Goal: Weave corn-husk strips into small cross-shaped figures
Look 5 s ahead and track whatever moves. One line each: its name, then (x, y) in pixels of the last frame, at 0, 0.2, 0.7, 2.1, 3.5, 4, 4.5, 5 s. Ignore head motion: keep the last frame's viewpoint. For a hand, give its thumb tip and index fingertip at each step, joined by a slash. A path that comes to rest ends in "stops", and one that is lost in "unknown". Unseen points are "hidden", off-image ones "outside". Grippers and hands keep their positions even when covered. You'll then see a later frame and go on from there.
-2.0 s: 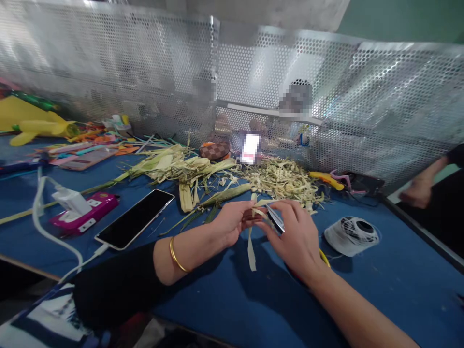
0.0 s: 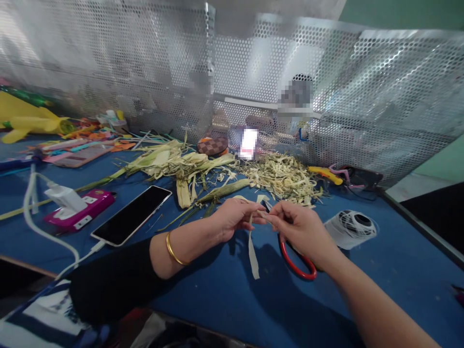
woven corn-husk strip figure: (257, 214) (258, 211) (262, 215) (250, 207) (259, 209) (258, 207) (267, 214) (267, 215)
left hand: (263, 206)/(265, 211) (262, 203)/(265, 209) (271, 214)/(273, 220) (256, 203)/(261, 204) (259, 201)/(268, 205) (255, 198)/(261, 199) (270, 215)/(268, 226) (275, 216)/(270, 225)
right hand: (268, 216)/(275, 225) (266, 220)/(272, 227) (271, 206)/(269, 211) (257, 237)/(253, 235) (265, 211)/(266, 212) (265, 219)/(257, 219) (279, 211)/(267, 211) (268, 209)/(275, 222)

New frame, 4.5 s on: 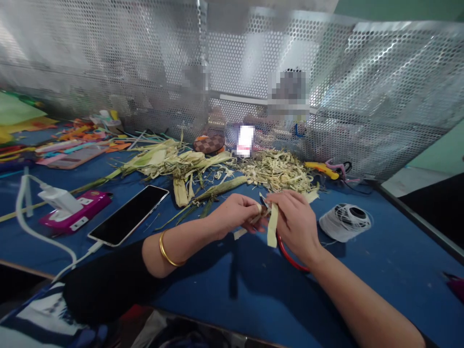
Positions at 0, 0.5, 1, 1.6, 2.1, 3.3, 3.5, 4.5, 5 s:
woven corn-husk strip figure: (263, 210) (263, 211) (266, 210) (262, 211) (253, 215) (267, 210) stops
left hand: (266, 210)/(264, 221) (271, 212)/(267, 221) (273, 221)/(270, 227) (265, 205)/(261, 210) (265, 214)/(259, 217) (276, 220)/(273, 224) (275, 218)/(273, 223) (274, 214)/(272, 219) (268, 217)/(275, 217)
right hand: (275, 206)/(264, 207) (264, 205)/(271, 218) (267, 202)/(271, 214) (275, 226)/(265, 219) (257, 229)/(252, 235) (278, 202)/(274, 206) (279, 203)/(277, 211) (275, 206)/(269, 209) (273, 205)/(269, 206)

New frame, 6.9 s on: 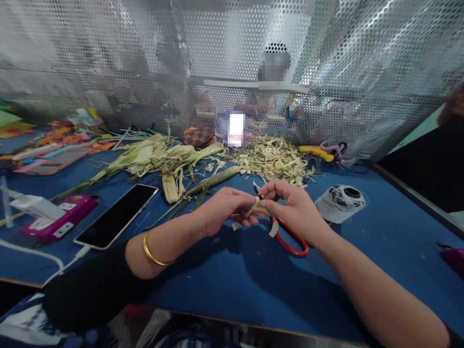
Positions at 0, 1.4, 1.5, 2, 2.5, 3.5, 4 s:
woven corn-husk strip figure: (258, 205) (266, 218) (267, 220) (271, 230) (269, 221) (261, 206) (249, 193)
left hand: (262, 202)/(263, 212) (267, 224)/(268, 230) (268, 224)/(269, 232) (271, 245)/(277, 253) (272, 234)/(275, 237) (268, 210)/(261, 218) (257, 201)/(256, 201)
right hand: (262, 202)/(260, 199) (259, 196)/(263, 204) (259, 194)/(264, 203) (263, 187)/(267, 195) (275, 178)/(278, 185) (269, 196)/(270, 205) (253, 214)/(245, 210)

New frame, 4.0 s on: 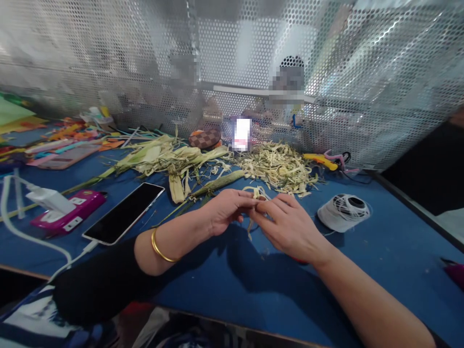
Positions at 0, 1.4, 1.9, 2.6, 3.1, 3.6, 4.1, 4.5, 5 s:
woven corn-husk strip figure: (256, 197) (255, 197) (255, 200) (262, 209) (265, 215) (263, 214) (259, 210) (259, 214) (255, 197)
left hand: (264, 205)/(262, 205) (257, 195)/(261, 199) (263, 198)/(259, 205) (274, 213)/(266, 221) (278, 230)/(274, 240) (276, 217)/(272, 230) (270, 211)/(266, 221) (270, 218)/(265, 226) (265, 201)/(266, 202)
right hand: (259, 218)/(251, 214) (266, 201)/(263, 205) (266, 205)/(268, 214) (273, 205)/(265, 211) (260, 208)/(266, 214) (268, 196)/(267, 203) (269, 203)/(272, 214) (269, 202)/(272, 212) (257, 220)/(250, 217)

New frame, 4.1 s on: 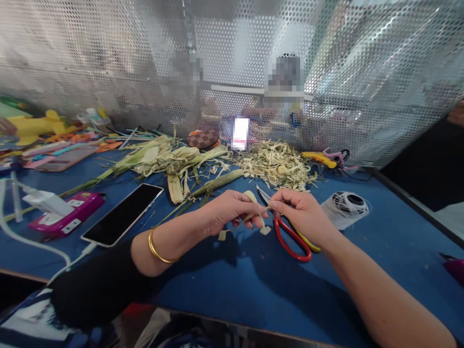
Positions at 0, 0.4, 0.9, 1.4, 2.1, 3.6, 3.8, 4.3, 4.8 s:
woven corn-husk strip figure: (258, 209) (258, 213) (253, 196) (251, 195) (250, 198) (252, 197) (250, 202) (251, 201) (255, 211)
left hand: (269, 210)/(265, 220) (269, 217)/(264, 225) (264, 199)/(264, 200) (262, 204)/(263, 203) (257, 192)/(254, 198) (256, 198)/(255, 202) (258, 200)/(256, 205) (262, 200)/(257, 207) (265, 221)/(263, 227)
right hand: (267, 202)/(271, 213) (268, 201)/(271, 211) (255, 219)/(248, 216) (255, 223)/(251, 229) (259, 204)/(260, 215) (257, 213)/(260, 221) (256, 218)/(257, 227) (265, 202)/(263, 206) (261, 205)/(258, 211)

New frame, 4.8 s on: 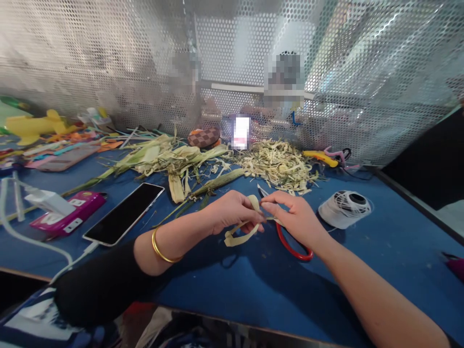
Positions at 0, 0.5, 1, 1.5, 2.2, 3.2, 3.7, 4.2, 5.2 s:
woven corn-husk strip figure: (257, 210) (263, 211) (255, 205) (252, 201) (254, 195) (270, 220) (251, 200) (248, 197) (265, 198)
left hand: (266, 220)/(264, 227) (267, 229)/(267, 236) (266, 205)/(261, 213) (259, 202)/(260, 206) (257, 192)/(261, 193) (273, 228)/(263, 244) (253, 191)/(261, 200) (254, 193)/(260, 197) (269, 204)/(269, 205)
right hand: (262, 205)/(259, 210) (262, 205)/(267, 214) (268, 204)/(267, 210) (258, 217)/(246, 211) (258, 206)/(264, 207) (269, 199)/(271, 206) (257, 220)/(251, 218) (246, 226)/(238, 221) (268, 194)/(270, 201)

